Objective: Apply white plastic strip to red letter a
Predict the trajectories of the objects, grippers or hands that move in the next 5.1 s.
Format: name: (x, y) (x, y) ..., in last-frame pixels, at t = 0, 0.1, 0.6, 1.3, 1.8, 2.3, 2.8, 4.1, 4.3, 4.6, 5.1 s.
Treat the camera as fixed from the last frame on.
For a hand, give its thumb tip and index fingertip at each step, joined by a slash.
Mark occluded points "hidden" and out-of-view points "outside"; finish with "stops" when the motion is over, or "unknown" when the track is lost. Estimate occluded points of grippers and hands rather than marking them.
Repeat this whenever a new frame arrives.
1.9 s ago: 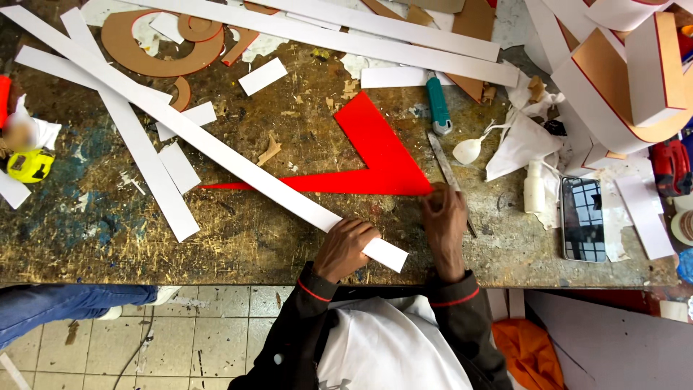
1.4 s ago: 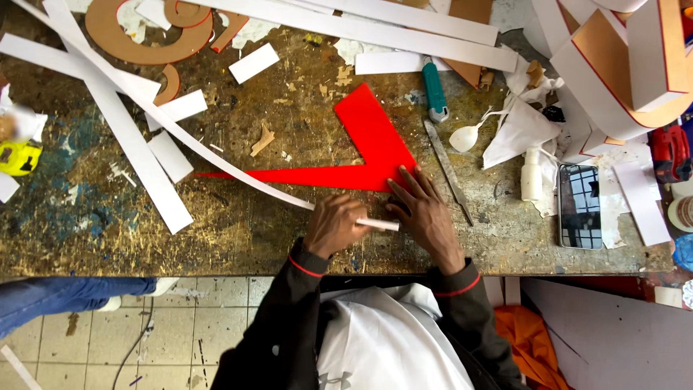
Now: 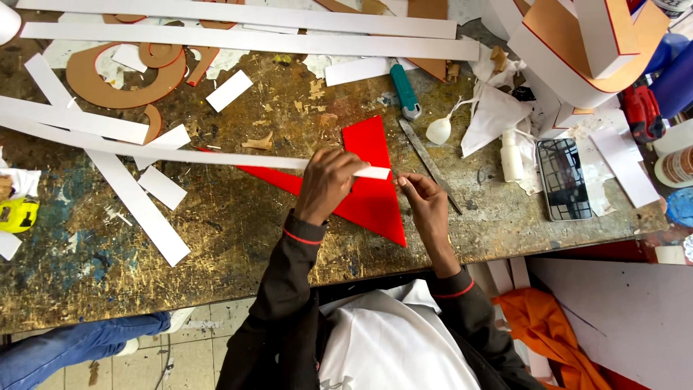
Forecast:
long white plastic strip: (179, 156) (182, 166) (187, 168) (194, 179) (185, 190) (183, 154) (169, 157) (165, 147) (165, 149) (155, 150) (157, 147)
red acrylic letter piece: (370, 195) (370, 195) (370, 195) (370, 195) (370, 195) (361, 185) (347, 178) (357, 188) stops
left hand: (356, 170)/(362, 167) (356, 177)/(365, 174) (357, 191)/(368, 188) (378, 202)/(389, 202) (373, 176)/(383, 174) (355, 114)/(360, 104) (330, 117)/(325, 112) (273, 135)/(248, 125) (257, 135)/(259, 123) (409, 146)/(410, 138) (343, 125)/(330, 89)
right hand: (400, 181)/(397, 177) (395, 182)/(394, 175) (394, 193)/(394, 192) (405, 199)/(401, 201) (433, 210)/(425, 228) (376, 232)/(373, 207) (370, 218)/(367, 199) (348, 113)/(349, 110) (348, 116)/(351, 113) (346, 118)/(349, 112) (351, 113)/(350, 105)

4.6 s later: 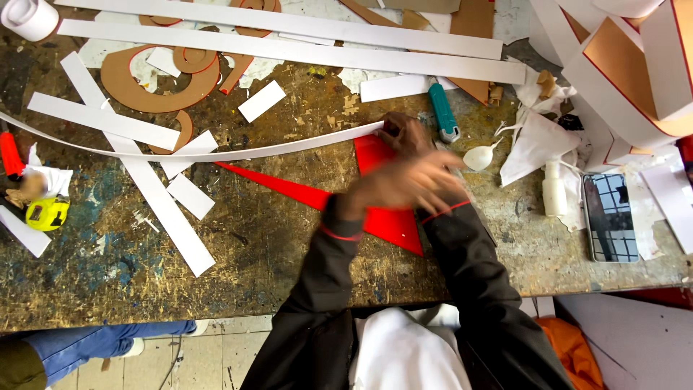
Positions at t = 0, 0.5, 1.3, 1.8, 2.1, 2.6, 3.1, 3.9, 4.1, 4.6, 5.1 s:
long white plastic strip: (184, 158) (186, 155) (233, 129) (229, 147) (226, 145) (229, 138) (217, 144) (217, 121) (221, 126) (216, 156) (204, 179)
left hand: (451, 178)/(450, 167) (373, 140)/(362, 103) (363, 128)/(357, 128) (366, 120)/(356, 126) (369, 129)/(361, 125) (363, 130)/(361, 125) (354, 138)/(349, 136) (345, 123)/(348, 104) (349, 127)/(355, 101) (352, 127)/(349, 121) (343, 130)/(342, 129)
right hand: (377, 134)/(380, 129) (382, 129)/(382, 121) (395, 111)/(388, 104) (400, 108)/(398, 107) (399, 116)/(395, 112) (394, 113)/(387, 105) (386, 118)/(390, 109) (397, 104)/(396, 106) (409, 98)/(404, 103) (398, 104)/(397, 99) (364, 124)/(358, 118)

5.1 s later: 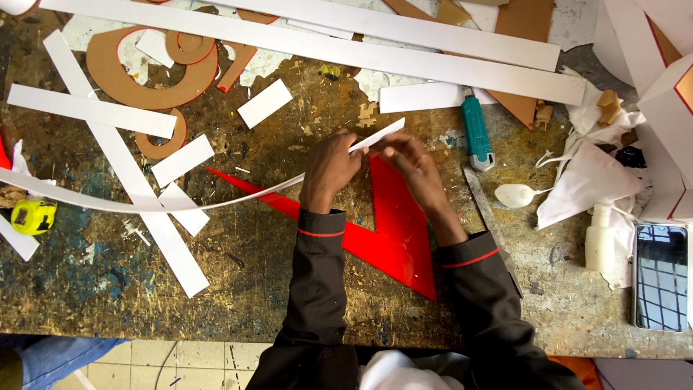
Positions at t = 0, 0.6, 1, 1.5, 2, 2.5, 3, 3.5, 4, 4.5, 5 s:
long white plastic strip: (195, 208) (199, 199) (201, 198) (203, 195) (205, 190) (209, 187) stops
left hand: (358, 152)/(357, 149) (369, 158)/(370, 154) (366, 161)/(366, 154) (367, 158)/(369, 152) (369, 159)/(370, 154) (370, 162)/(373, 155) (370, 161)/(369, 156) (373, 160)/(377, 151) (364, 161)/(370, 152) (368, 160)/(370, 152) (375, 159)/(371, 155)
right hand: (383, 155)/(377, 142) (414, 142)/(417, 134) (417, 140)/(416, 133) (423, 139)/(417, 135) (423, 142)/(420, 137) (422, 150)/(424, 141) (422, 147)/(422, 147) (427, 147)/(423, 143) (427, 143)/(422, 138) stops

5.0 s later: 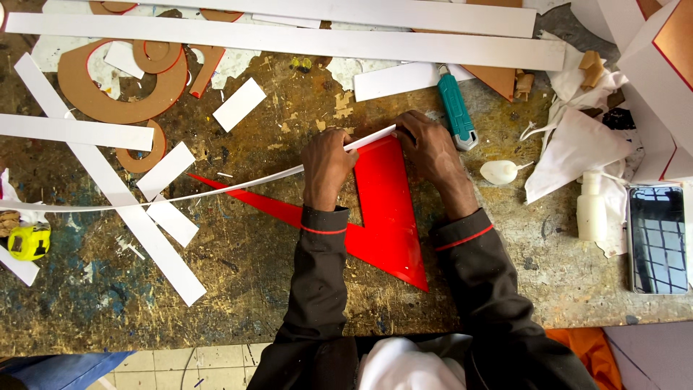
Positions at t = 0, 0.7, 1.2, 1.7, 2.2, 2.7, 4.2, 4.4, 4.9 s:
long white plastic strip: (189, 197) (184, 204) (182, 209) (202, 186) (218, 164) (223, 172) (148, 208) (140, 209) (151, 205)
short white plastic strip: (410, 78) (410, 78) (410, 78) (410, 78) (410, 78) (410, 78) (399, 78) (398, 81) (440, 70)
left hand: (353, 150)/(348, 146) (356, 151)/(352, 141) (344, 151)/(345, 137) (349, 153)/(348, 143) (350, 151)/(346, 153) (343, 165)/(345, 153) (351, 168)/(347, 136) (353, 164)/(347, 136) (347, 147)/(349, 144)
right hand: (397, 129)/(390, 124) (393, 151)/(398, 136) (396, 136)/(398, 131) (396, 136)/(399, 131) (400, 139)/(396, 131) (403, 145)/(396, 128) (391, 87)/(387, 70) (400, 93)/(384, 73) (411, 124)/(439, 64)

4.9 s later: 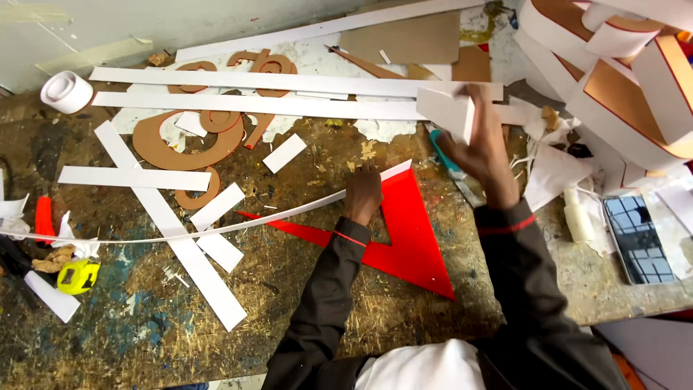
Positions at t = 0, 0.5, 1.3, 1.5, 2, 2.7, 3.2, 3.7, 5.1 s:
long white plastic strip: (206, 232) (224, 227) (221, 230) (219, 229) (241, 228) (247, 216) (240, 221) (241, 220) (235, 223)
short white plastic strip: (446, 112) (449, 226) (428, 201) (424, 209) (422, 215) (416, 206) stops
right hand: (432, 142)/(450, 100) (446, 264)/(456, 232) (434, 212)/(435, 195) (427, 217)/(428, 204) (430, 226)/(426, 219) (427, 233)/(426, 211) (438, 221)/(434, 200) (438, 225)/(434, 198) (431, 221)/(429, 202)

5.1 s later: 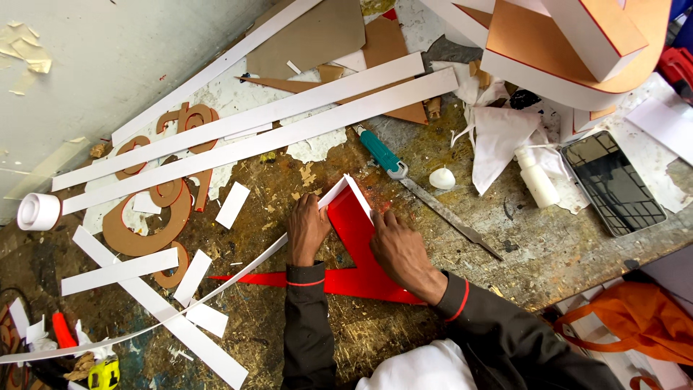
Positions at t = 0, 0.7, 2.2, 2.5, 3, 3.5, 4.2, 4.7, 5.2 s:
long white plastic strip: (189, 308) (192, 300) (198, 296) (198, 296) (198, 297) (192, 302) (198, 300) stops
right hand: (378, 238)/(373, 216) (371, 214)/(347, 183) (367, 213)/(348, 179) (367, 212)/(349, 179) (368, 210)/(350, 180) (372, 211)/(345, 176) (360, 211)/(343, 178) (366, 210)/(346, 175) (365, 211)/(346, 177)

